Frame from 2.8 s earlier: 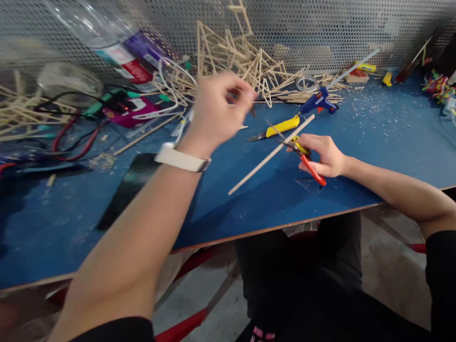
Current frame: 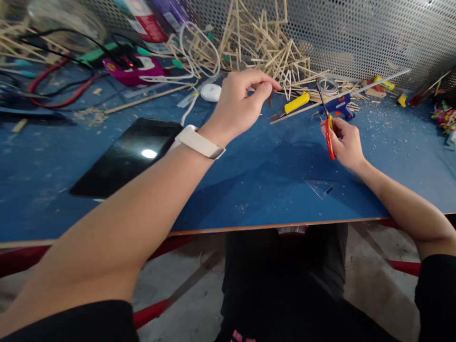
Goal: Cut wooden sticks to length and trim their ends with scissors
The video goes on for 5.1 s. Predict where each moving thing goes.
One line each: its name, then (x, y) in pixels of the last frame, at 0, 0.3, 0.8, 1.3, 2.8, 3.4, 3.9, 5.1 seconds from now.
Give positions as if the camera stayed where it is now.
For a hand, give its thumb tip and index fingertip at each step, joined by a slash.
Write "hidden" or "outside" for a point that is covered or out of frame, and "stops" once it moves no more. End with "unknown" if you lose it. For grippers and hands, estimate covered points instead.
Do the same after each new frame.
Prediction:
scissors with red and yellow handles: (327, 122) (321, 126) (317, 132) (318, 134) (317, 134) (315, 130) (315, 135) (316, 134)
long wooden stick: (311, 107) (301, 116) (302, 114) (306, 121) (302, 122) (299, 116) (303, 122) (304, 120)
left hand: (279, 150)/(299, 98) (301, 122)/(307, 116) (299, 121)/(308, 122) (301, 127)/(307, 133) (303, 125)/(308, 137) (296, 121)/(298, 126) (298, 125)/(301, 132) (302, 122)/(302, 137)
right hand: (319, 125)/(323, 135) (312, 132)/(318, 140) (307, 140)/(313, 146) (313, 142)/(307, 142) (310, 138)/(314, 147) (306, 139)/(318, 147) (305, 147)/(314, 147) (308, 141)/(314, 147)

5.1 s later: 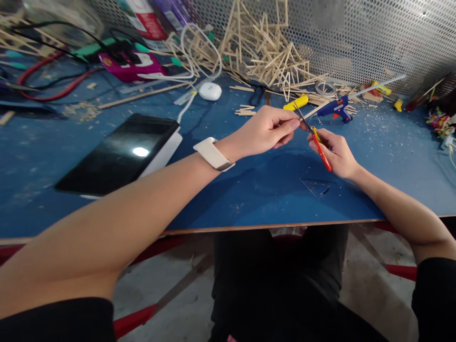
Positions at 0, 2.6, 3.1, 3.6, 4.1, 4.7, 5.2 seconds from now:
long wooden stick: (302, 121) (291, 124) (295, 123) (295, 127) (295, 128) (294, 126) (293, 125)
right hand: (305, 141)/(312, 149) (305, 140)/(313, 147) (304, 142)/(314, 148) (301, 149)/(312, 154) stops

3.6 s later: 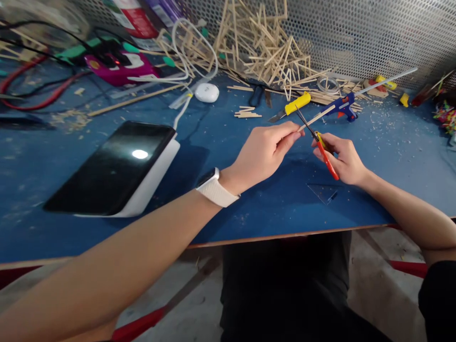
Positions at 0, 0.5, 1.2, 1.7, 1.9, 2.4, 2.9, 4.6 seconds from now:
long wooden stick: (301, 129) (300, 130) (300, 128) (298, 127) (298, 125) (297, 126) (296, 127) (293, 120)
left hand: (296, 135)/(303, 142) (298, 134)/(293, 151) (296, 132)/(297, 151) (301, 132)/(300, 145) (303, 128)/(301, 146) (304, 131)/(301, 152) (308, 131)/(304, 153) (299, 119)/(297, 143)
right hand: (308, 152)/(318, 156) (308, 154)/(320, 155) (308, 155)/(315, 153) (307, 155)/(316, 155) (311, 151)/(317, 156) (309, 156)/(317, 158) (311, 156)/(309, 158) (305, 154)/(318, 157)

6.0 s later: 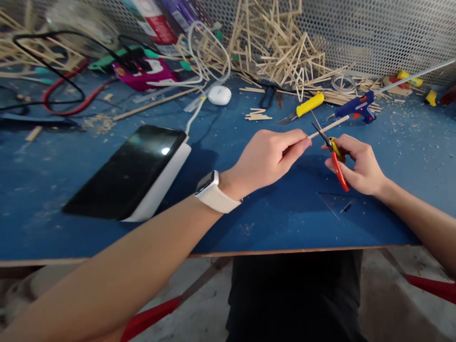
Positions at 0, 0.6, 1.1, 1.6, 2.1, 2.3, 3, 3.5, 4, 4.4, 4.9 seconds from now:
left hand: (307, 140)/(305, 153) (309, 142)/(308, 154) (308, 146)/(318, 144) (313, 146)/(312, 155) (314, 146)/(315, 157) (314, 146)/(316, 157) (312, 145)/(301, 167) (311, 142)/(310, 161) (313, 141)/(315, 155) (311, 140)/(309, 156) (309, 145)/(311, 153)
right hand: (317, 165)/(334, 163) (318, 165)/(334, 161) (317, 176)/(333, 161) (320, 168)/(323, 165) (325, 167)/(318, 164) (324, 168)/(318, 165) (317, 165)/(327, 169) (317, 166)/(328, 169) (322, 163)/(326, 168) (319, 165)/(327, 169) (316, 169)/(329, 170)

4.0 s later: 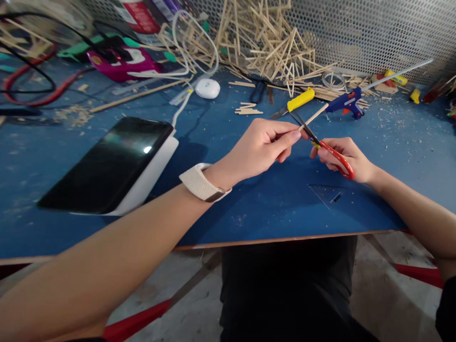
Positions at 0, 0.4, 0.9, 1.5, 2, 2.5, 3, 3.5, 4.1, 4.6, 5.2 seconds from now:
left hand: (302, 134)/(305, 148) (301, 134)/(299, 149) (299, 139)/(302, 147) (298, 129)/(296, 145) (297, 129)/(281, 154) (293, 130)/(292, 142) (316, 131)/(299, 152) (302, 132)/(291, 151) (297, 131)/(299, 146) (313, 133)/(303, 154) (298, 133)/(285, 154)

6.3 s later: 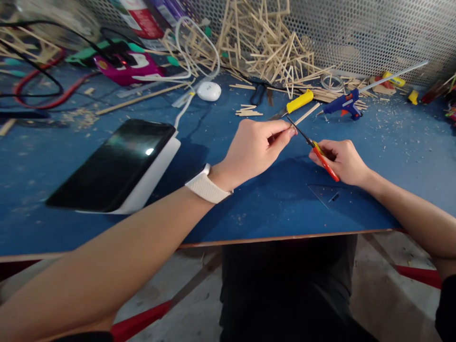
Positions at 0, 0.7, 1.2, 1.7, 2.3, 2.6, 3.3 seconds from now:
left hand: (291, 133)/(281, 150) (289, 126)/(300, 130) (291, 129)/(303, 129) (297, 129)/(298, 131) (298, 126)/(302, 125) (297, 119)/(301, 124) (303, 138)/(308, 133)
right hand: (302, 155)/(323, 164) (304, 153)/(332, 159) (314, 151)/(331, 156) (310, 151)/(332, 157) (313, 152)/(334, 157) (311, 152)/(333, 158) (316, 148)/(318, 148)

